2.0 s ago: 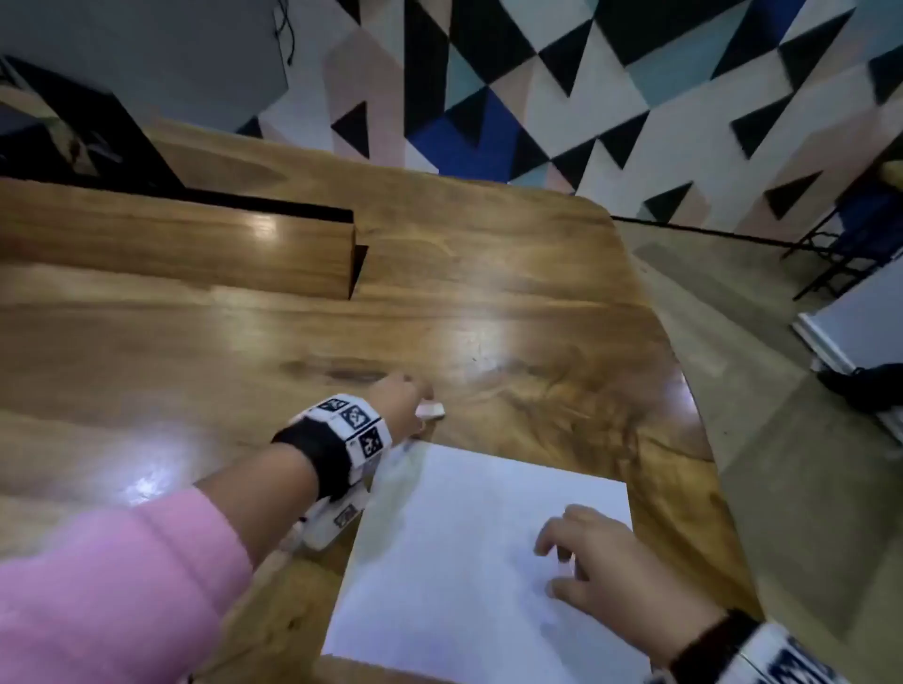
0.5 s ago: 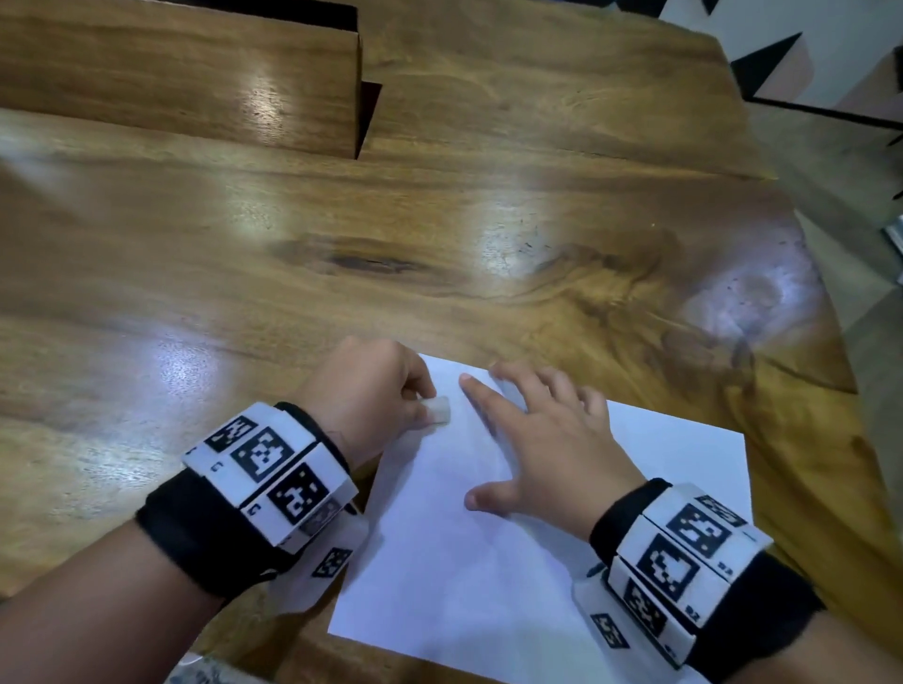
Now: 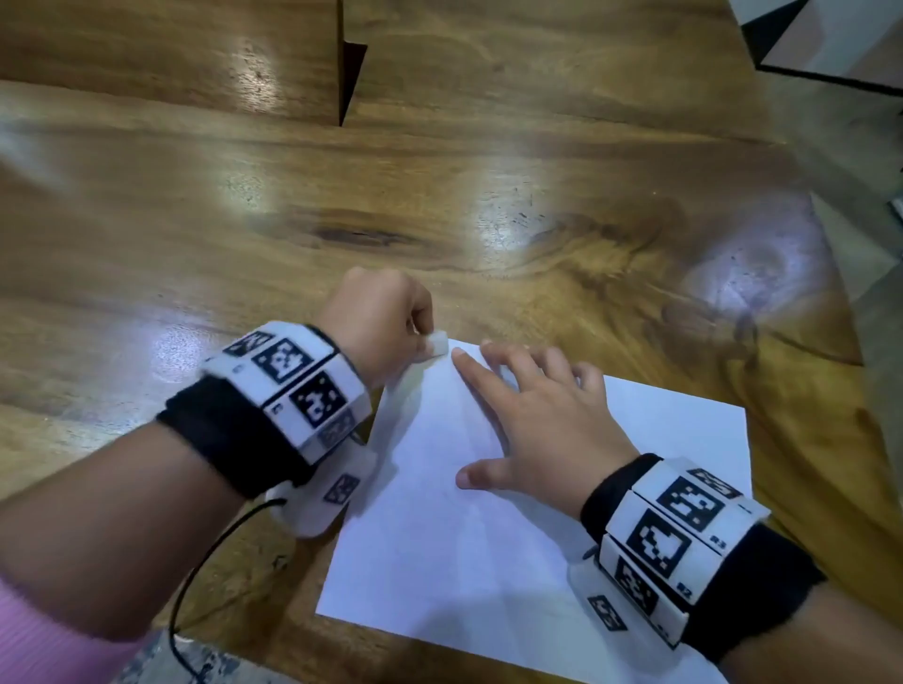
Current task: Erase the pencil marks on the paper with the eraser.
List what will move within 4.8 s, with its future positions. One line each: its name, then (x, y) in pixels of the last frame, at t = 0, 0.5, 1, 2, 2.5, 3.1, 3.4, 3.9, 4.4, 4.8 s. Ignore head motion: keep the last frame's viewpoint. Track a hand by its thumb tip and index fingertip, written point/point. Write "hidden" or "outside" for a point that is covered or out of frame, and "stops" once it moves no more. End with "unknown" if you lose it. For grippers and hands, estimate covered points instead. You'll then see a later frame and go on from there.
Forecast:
small white eraser: (435, 344) (420, 370) (421, 399) (424, 407) (415, 392) (385, 416) (395, 407) (392, 473) (422, 477) (427, 463)
left hand: (439, 343)/(433, 332) (426, 360)/(425, 350) (434, 398)/(428, 383) (422, 399)/(431, 387) (419, 390)/(415, 392) (389, 416)/(380, 413) (396, 403)/(397, 400) (396, 466)/(394, 464) (432, 475)/(422, 469) (436, 460)/(425, 458)
right hand: (447, 471)/(455, 336) (445, 473)/(448, 338) (444, 478)/(443, 338) (440, 485)/(446, 340) (438, 489)/(447, 342) (437, 490)/(445, 342) (436, 490)/(446, 343) (439, 490)/(446, 342) (454, 491)/(452, 342) (454, 491)/(452, 342)

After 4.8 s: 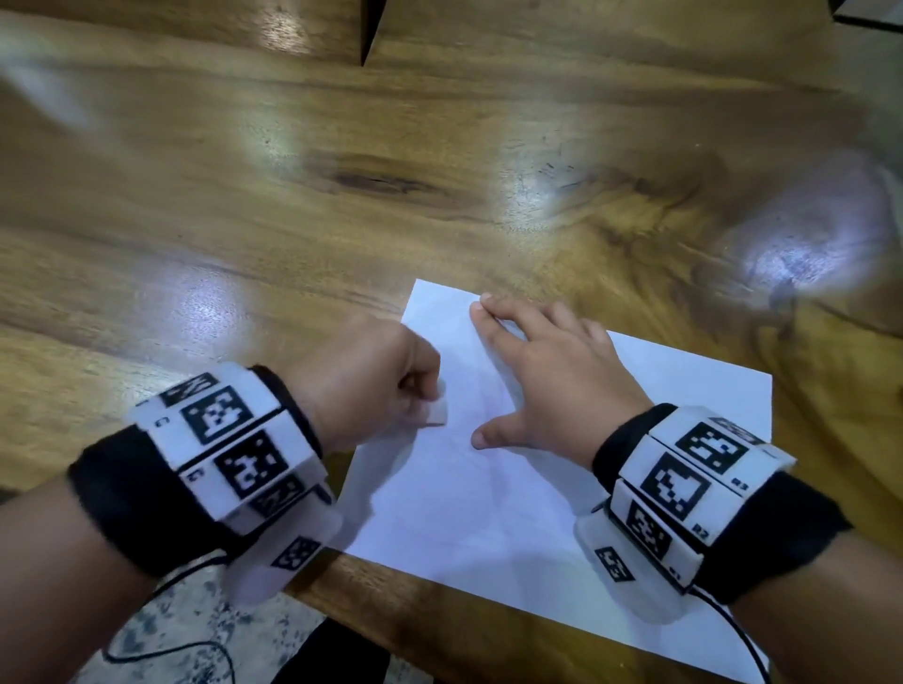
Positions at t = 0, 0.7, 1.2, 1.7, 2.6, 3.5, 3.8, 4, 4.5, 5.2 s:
small white eraser: (435, 410) (417, 426) (431, 359) (448, 376) (441, 393) (383, 494) (382, 493) (420, 428) (434, 434) (409, 492)
left hand: (444, 409)/(433, 405) (426, 422)/(416, 418) (438, 358)/(435, 346) (456, 372)/(445, 382) (452, 395)/(444, 384) (382, 492)/(377, 475) (390, 498)/(363, 491) (429, 442)/(407, 438) (444, 443)/(420, 454) (421, 496)/(393, 501)
right hand: (461, 440)/(466, 293) (462, 439)/(468, 292) (461, 439)/(467, 292) (462, 440)/(468, 293) (483, 467)/(462, 305) stops

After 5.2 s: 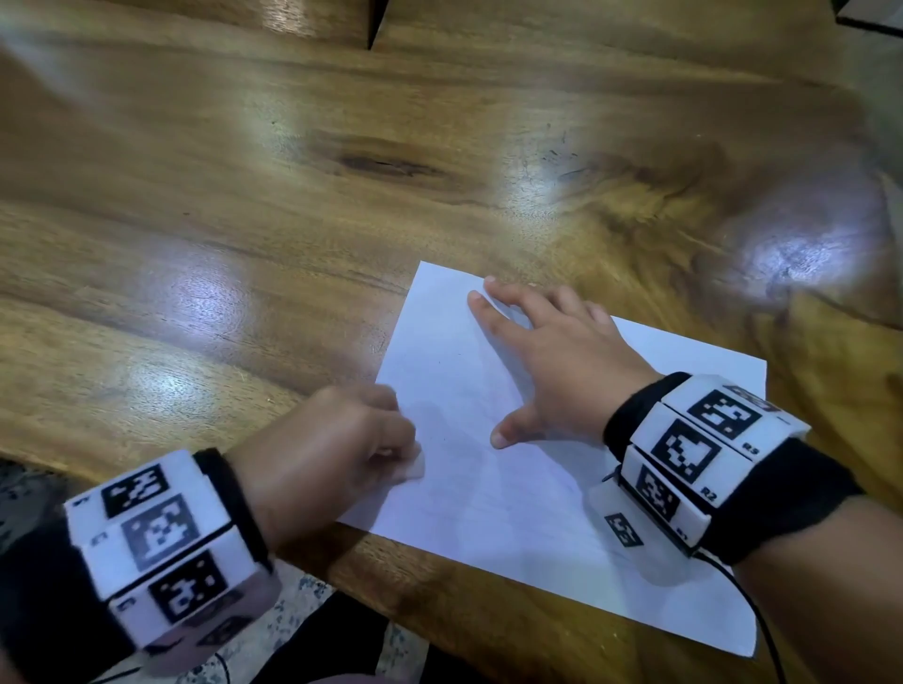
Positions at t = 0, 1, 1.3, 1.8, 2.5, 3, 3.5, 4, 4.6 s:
small white eraser: (412, 465) (432, 461) (429, 517) (403, 413) (438, 508) (459, 396) (481, 298) (477, 328) (494, 366)
left hand: (423, 469)/(396, 474) (443, 474)/(425, 476) (429, 514)/(424, 517) (417, 422)/(401, 422) (439, 502)/(427, 501) (467, 403)/(465, 385) (480, 297)/(481, 287) (476, 324)/(479, 316) (489, 357)/(497, 358)
right hand: (483, 442)/(466, 287) (483, 440)/(467, 286) (482, 442)/(467, 286) (482, 439)/(465, 286) (481, 439)/(465, 282) (516, 425)/(505, 285) (500, 424)/(503, 281) stops

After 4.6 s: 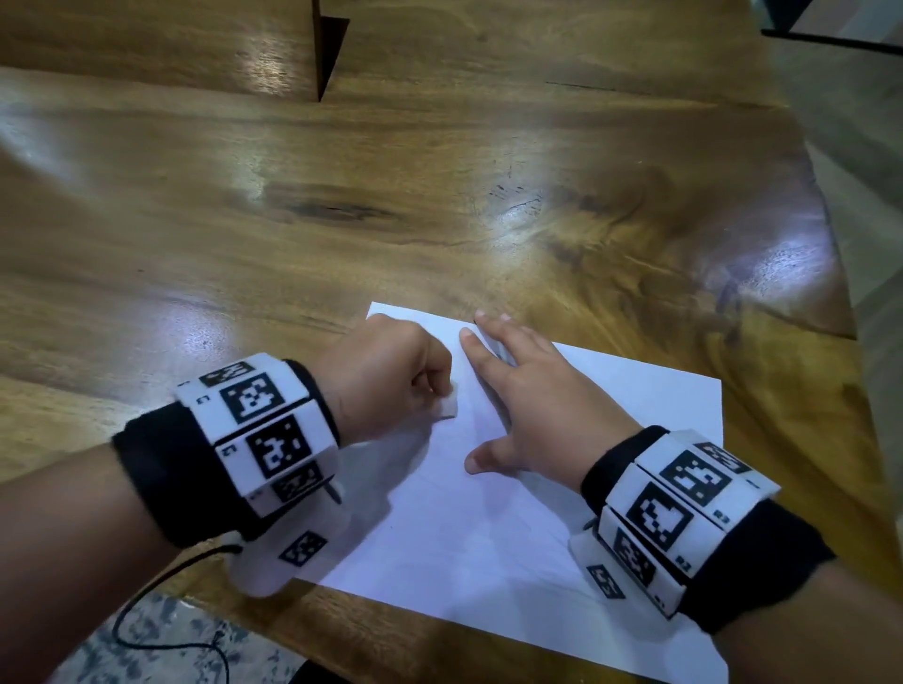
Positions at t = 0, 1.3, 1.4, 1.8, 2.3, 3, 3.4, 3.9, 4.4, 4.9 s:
small white eraser: (444, 405) (456, 382) (432, 444) (421, 436) (416, 405) (439, 354) (456, 364) (449, 393) (422, 456) (396, 492)
left hand: (439, 395)/(447, 396) (447, 377)/(453, 384) (418, 431)/(428, 434) (421, 432)/(418, 425) (419, 404)/(416, 390) (440, 352)/(444, 332) (468, 364)/(460, 356) (457, 387)/(443, 388) (432, 457)/(411, 450) (401, 502)/(381, 498)
right hand: (455, 463)/(454, 317) (479, 466)/(474, 320) (477, 470)/(473, 321) (470, 473)/(475, 321) (471, 471)/(475, 321) (467, 477)/(470, 322) stops

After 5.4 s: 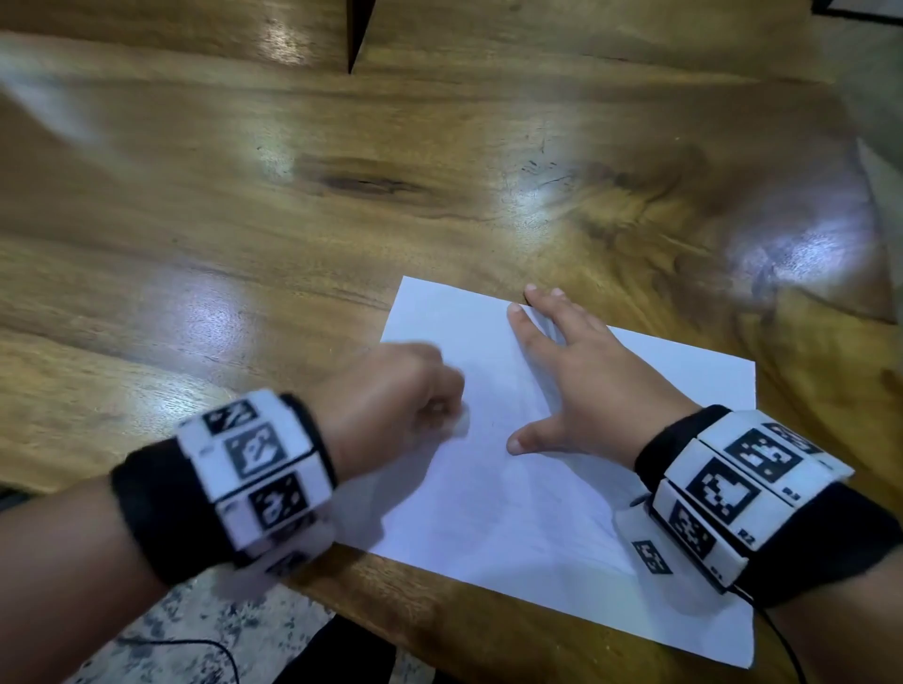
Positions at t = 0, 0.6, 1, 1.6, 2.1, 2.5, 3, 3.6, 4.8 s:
small white eraser: (456, 420) (488, 417) (478, 432) (456, 532) (476, 488) (446, 436) (467, 451) (447, 514) (517, 318)
left hand: (462, 428)/(441, 427) (493, 416)/(475, 419) (480, 432)/(464, 434) (459, 517)/(459, 527) (476, 487)/(473, 496) (463, 443)/(443, 438) (477, 458)/(454, 460) (444, 516)/(432, 524) (523, 316)/(523, 305)
right hand: (498, 449)/(505, 296) (497, 450)/(505, 297) (499, 449)/(506, 297) (499, 448)/(506, 298) (496, 448)/(506, 297) (499, 448)/(506, 297) (497, 449)/(505, 296) (498, 448)/(506, 295) (556, 439)/(549, 303)

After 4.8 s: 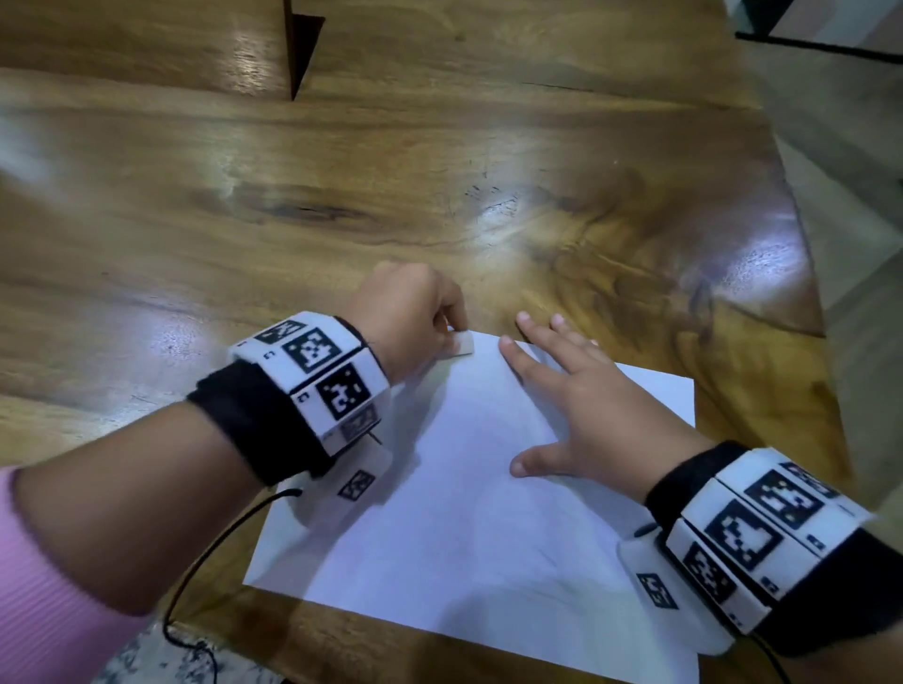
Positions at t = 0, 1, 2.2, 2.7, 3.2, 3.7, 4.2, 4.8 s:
small white eraser: (459, 344) (445, 345) (485, 410) (480, 354) (467, 422) (448, 484) (450, 521) (468, 421)
left hand: (464, 342)/(465, 330) (452, 338)/(449, 332) (476, 390)/(491, 391) (485, 346)/(490, 339) (482, 414)/(457, 420) (447, 488)/(421, 493) (443, 518)/(438, 527) (479, 420)/(464, 420)

